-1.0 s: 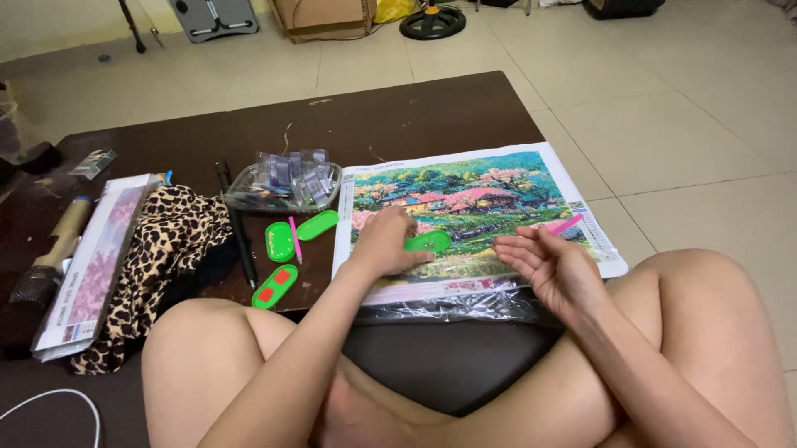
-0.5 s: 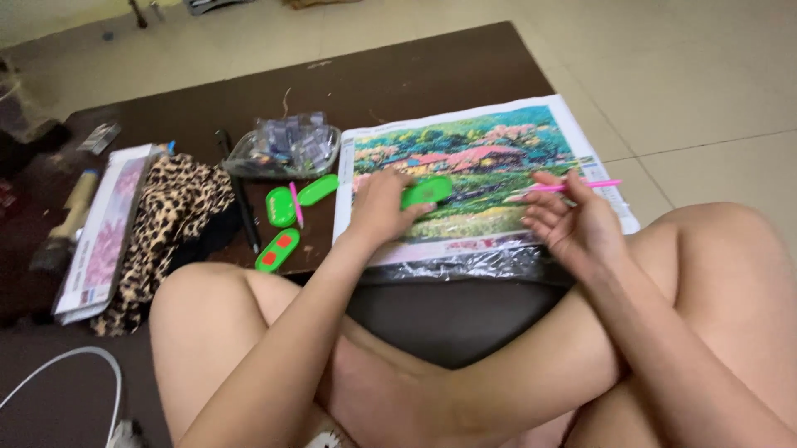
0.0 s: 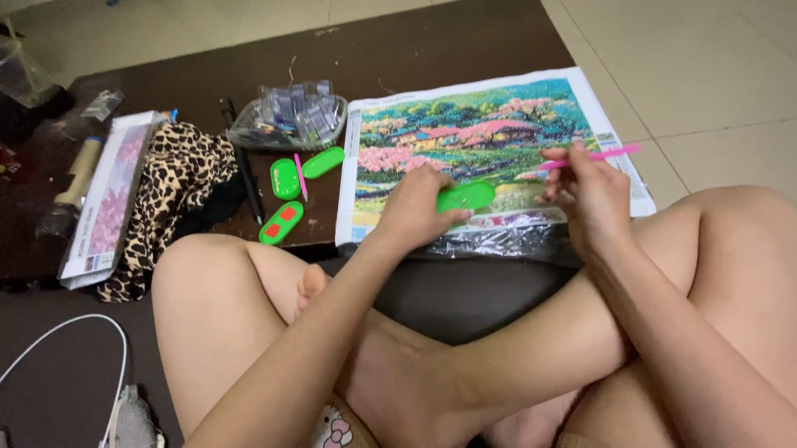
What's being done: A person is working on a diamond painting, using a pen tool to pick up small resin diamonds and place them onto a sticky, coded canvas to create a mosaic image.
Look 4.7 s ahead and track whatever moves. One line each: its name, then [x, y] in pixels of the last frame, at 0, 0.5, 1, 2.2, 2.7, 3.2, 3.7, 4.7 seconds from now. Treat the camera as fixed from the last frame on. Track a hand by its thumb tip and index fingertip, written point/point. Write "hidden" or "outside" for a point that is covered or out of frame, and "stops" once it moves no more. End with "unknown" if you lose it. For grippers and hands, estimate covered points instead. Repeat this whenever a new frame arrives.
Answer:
green oval diamond tray: [464, 197] [482, 203] [484, 197] [486, 200] [483, 200] [482, 197] [468, 209] [394, 214]
pink diamond painting pen: [590, 157] [550, 144] [535, 161] [520, 177] [567, 144] [574, 138] [545, 130] [425, 149]
left hand: [463, 217]/[450, 193] [488, 225]/[467, 199] [487, 222]/[470, 195] [488, 222]/[472, 197] [486, 222]/[470, 195] [486, 220]/[467, 192] [466, 231]/[446, 205] [387, 231]/[383, 205]
right hand: [578, 144]/[549, 152] [523, 150]/[525, 154] [515, 162]/[513, 167] [500, 182]/[505, 184] [551, 138]/[545, 148] [558, 132]/[554, 140] [528, 127]/[528, 134] [409, 147]/[408, 157]

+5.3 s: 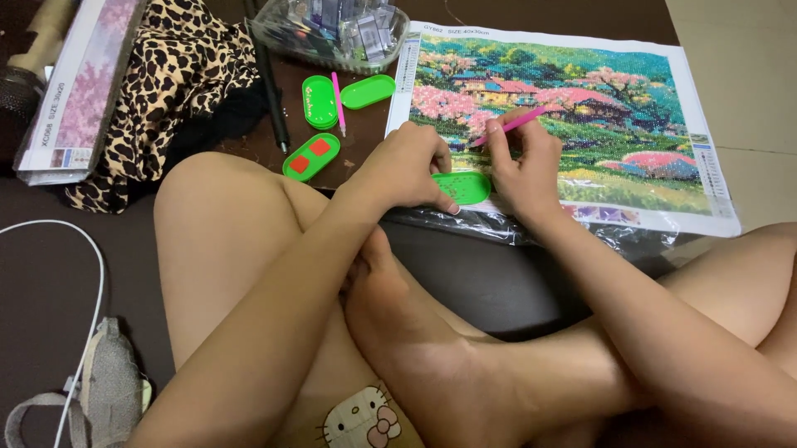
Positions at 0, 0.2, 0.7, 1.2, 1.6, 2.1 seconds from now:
pink diamond painting pen: [508, 127] [511, 125] [510, 125] [528, 121] [510, 166] [509, 169]
right hand: [492, 122]/[486, 131] [492, 119]/[486, 130] [493, 119]/[485, 129] [513, 110]/[500, 118] [493, 161]/[488, 170] [492, 164]/[488, 175]

